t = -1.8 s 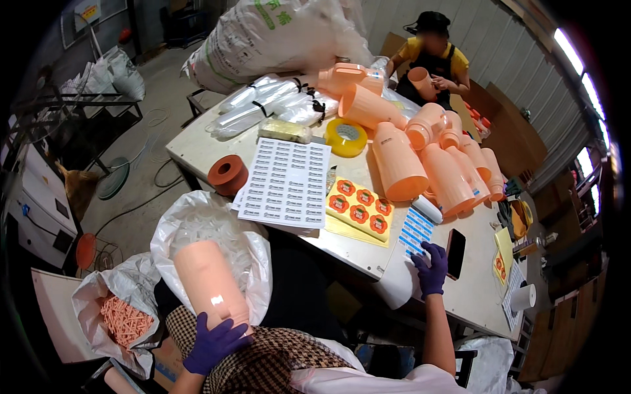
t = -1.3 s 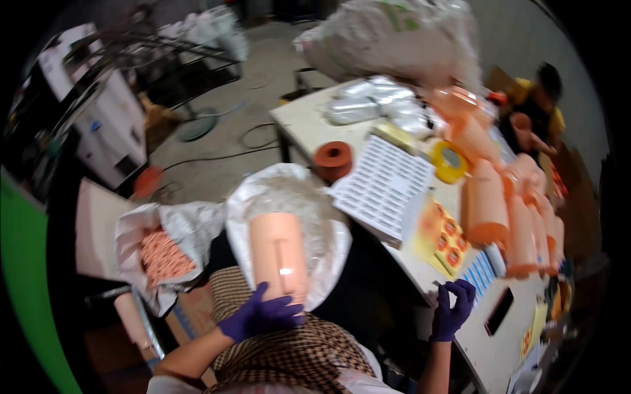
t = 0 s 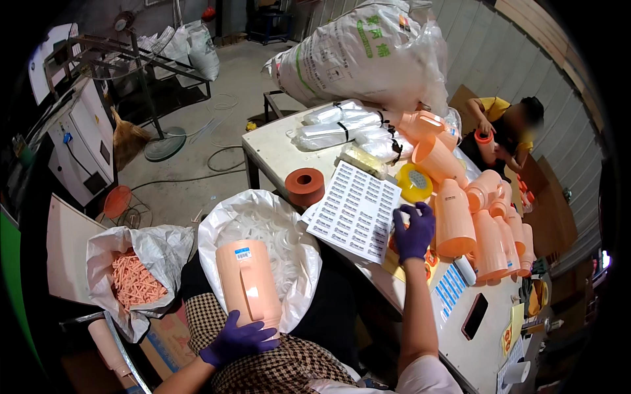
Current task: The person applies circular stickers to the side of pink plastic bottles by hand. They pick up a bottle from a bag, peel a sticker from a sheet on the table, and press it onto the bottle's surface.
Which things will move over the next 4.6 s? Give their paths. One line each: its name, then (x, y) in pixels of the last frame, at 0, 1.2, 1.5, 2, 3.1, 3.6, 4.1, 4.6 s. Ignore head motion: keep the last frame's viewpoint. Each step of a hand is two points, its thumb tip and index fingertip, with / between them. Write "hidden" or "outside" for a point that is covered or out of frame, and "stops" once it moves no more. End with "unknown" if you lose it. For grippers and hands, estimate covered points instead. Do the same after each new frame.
pink plastic bottle with handle: (248, 286) (249, 284) (250, 284) (220, 325) (233, 316) (250, 312) stops
small knife with wrapped handle: hidden (383, 196) (368, 198) (378, 220) (382, 212) (350, 237) (307, 268) (255, 301)
left hand: (264, 339)/(273, 341) (256, 338)/(277, 339) (256, 338)/(273, 338) (175, 269)/(186, 268) (195, 259)/(205, 264) (229, 263)/(230, 252) (230, 263)/(228, 248) (234, 284)/(224, 249)
right hand: (390, 217)/(397, 210) (381, 202)/(382, 199) (366, 207)/(370, 190) (379, 227)/(384, 211) (385, 214)/(383, 199) (376, 210)/(378, 207) (372, 230)/(369, 224) (272, 310)/(254, 302)

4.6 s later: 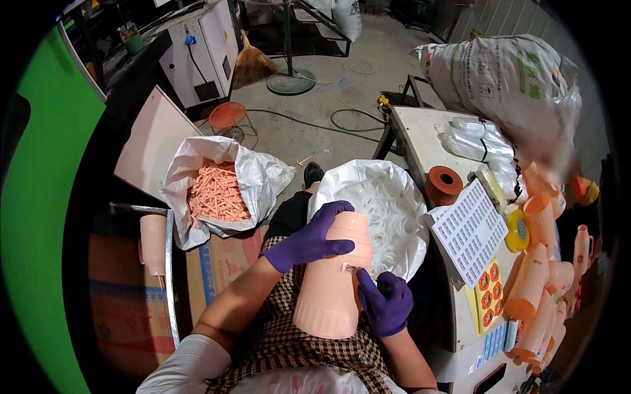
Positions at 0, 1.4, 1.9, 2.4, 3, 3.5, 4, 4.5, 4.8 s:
pink plastic bottle with handle: (333, 277) (367, 247) (367, 247) (367, 247) (365, 252) (369, 251) (376, 259) (579, 258) hidden
small knife with wrapped handle: (359, 271) hidden hidden (417, 285) hidden hidden (490, 229) stops
round orange sticker: hidden (479, 298) (486, 301) (407, 263) (380, 246) (376, 249) (384, 248) hidden hidden
left hand: (350, 246)/(349, 207) (463, 324)/(472, 316) (466, 317)/(476, 307) (389, 232)/(405, 253) (375, 239)/(364, 238) (350, 252)/(346, 247) (325, 261)/(330, 255) (289, 246)/(293, 244) (192, 246)/(196, 246)
right hand: (366, 286)/(360, 272) (484, 308)/(487, 306) (511, 302)/(513, 293) (409, 296)/(415, 277) (390, 272)/(385, 255) (449, 269)/(457, 250) (382, 291)/(394, 265) (530, 276)/(535, 263) (488, 274)/(483, 255)

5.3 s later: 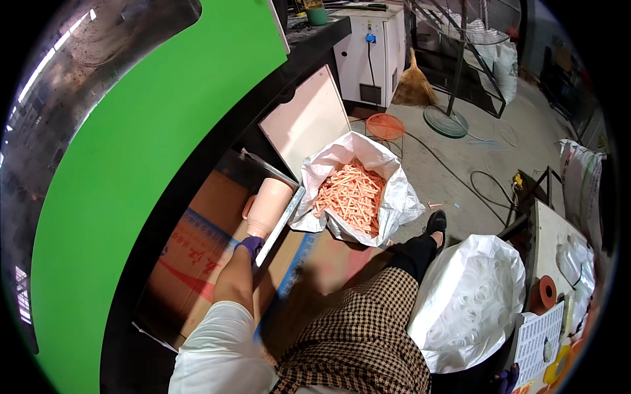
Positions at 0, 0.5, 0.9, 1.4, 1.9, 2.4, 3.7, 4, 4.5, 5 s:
pink plastic bottle with handle: (268, 207) (283, 206) (355, 292) (350, 291) (380, 223) (363, 251) (381, 291) (369, 288) (371, 289) (423, 281)
translucent plastic ring: hidden hidden hidden hidden hidden (439, 337) (390, 310) hidden hidden hidden
left hand: (261, 247)/(263, 244) (288, 227)/(281, 211) (381, 311)/(383, 283) (384, 310)/(395, 281) (382, 242)/(366, 194) (363, 271)/(352, 222) (385, 322)/(400, 280) (384, 337)/(407, 296) (389, 338)/(414, 301) (402, 331)/(415, 317)
right hand: (499, 386)/(510, 371) (463, 371)/(475, 356) (383, 334)/(390, 312) (360, 312)/(368, 304) (409, 321)/(414, 305) (433, 339)/(437, 335) (391, 322)/(390, 312) (385, 315)/(383, 312) (390, 320)/(388, 318) (387, 345)/(388, 333)

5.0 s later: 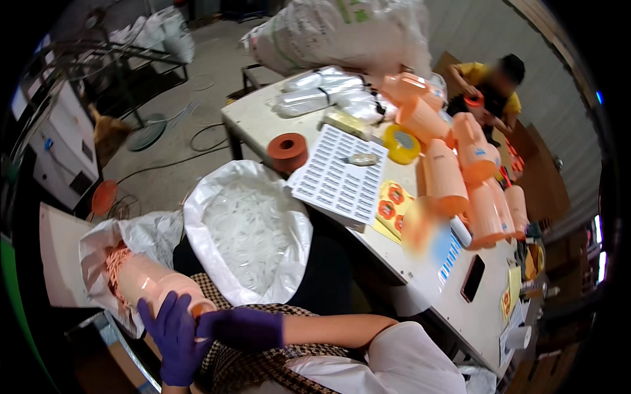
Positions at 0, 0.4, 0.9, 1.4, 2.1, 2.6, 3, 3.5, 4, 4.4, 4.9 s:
pink plastic bottle with handle: (163, 291) (252, 258) (248, 260) (263, 258) (222, 282) (204, 303) (240, 291) (238, 290) (237, 289) stops
small knife with wrapped handle: (361, 159) (361, 159) (361, 159) (361, 159) (361, 159) (361, 159) (369, 164) (335, 195) (288, 237) (244, 275) (278, 253)
small blue and white label: hidden hidden (438, 273) (266, 221) (238, 222) hidden hidden hidden hidden hidden hidden
left hand: (208, 324)/(194, 311) (256, 321)/(262, 312) (254, 319)/(258, 309) (249, 301)/(273, 306) (192, 319)/(166, 295) (171, 241)/(182, 233) (214, 225)/(210, 228) (222, 237)/(215, 228) (223, 237)/(221, 225) (222, 243)/(216, 221) (214, 268)/(204, 235)
right hand: (222, 339)/(211, 334) (438, 276)/(447, 269) (439, 275)/(445, 273) (267, 213)/(272, 214) (234, 224)/(231, 200) (341, 190)/(335, 170) (367, 170)/(361, 156) (359, 192)/(361, 185) (319, 237)/(306, 223) (260, 282)/(240, 274) (292, 274)/(276, 250)

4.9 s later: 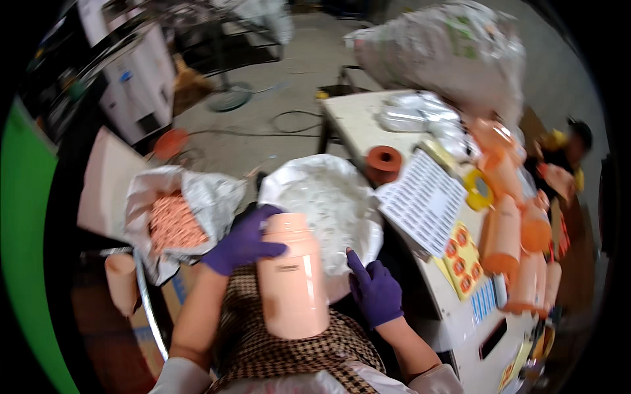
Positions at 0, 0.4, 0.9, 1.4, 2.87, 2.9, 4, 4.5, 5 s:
pink plastic bottle with handle: (292, 277) (309, 258) (321, 254) (321, 254) (310, 263) (309, 263) (305, 258) (460, 206) hidden
small knife with wrapped handle: (350, 255) (354, 292) hidden hidden hidden hidden (463, 259) hidden hidden
round orange sticker: hidden hidden hidden (452, 266) (318, 247) (317, 247) (295, 253) hidden hidden
left hand: (283, 250)/(282, 215) (306, 222)/(311, 214) (423, 289)/(437, 274) (427, 288)/(438, 277) (311, 237)/(308, 237) (312, 238)/(308, 236) (287, 291)/(282, 260) (319, 307)/(328, 287) (228, 281)/(229, 273)
right hand: (353, 279)/(349, 252) (360, 301)/(363, 281) (460, 261)/(463, 254) (457, 253)/(459, 246) (330, 276)/(323, 258) (329, 276)/(323, 257) (424, 273)/(440, 248) (478, 256)/(472, 243) (475, 145)/(469, 141)

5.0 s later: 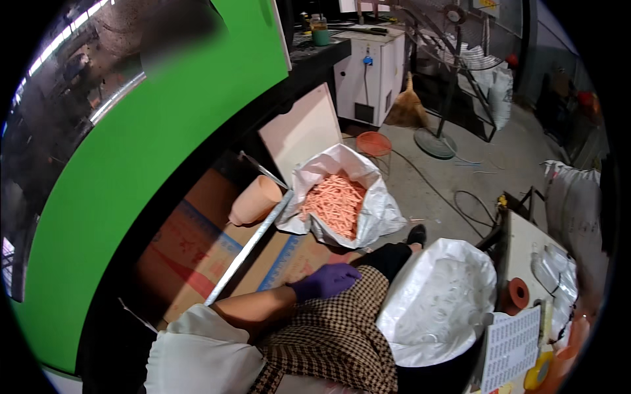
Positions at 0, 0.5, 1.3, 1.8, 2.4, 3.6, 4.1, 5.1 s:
pink plastic bottle with handle: (255, 200) (256, 201) (238, 193) (388, 325) (402, 322) (340, 274) (329, 279) (339, 258)
left hand: (352, 283)/(357, 277) (267, 221)/(269, 204) (252, 214)/(244, 214) (366, 285)/(377, 263) (400, 364)/(439, 335) (350, 297)/(356, 260) (358, 305)/(365, 279) (337, 278)/(330, 232)

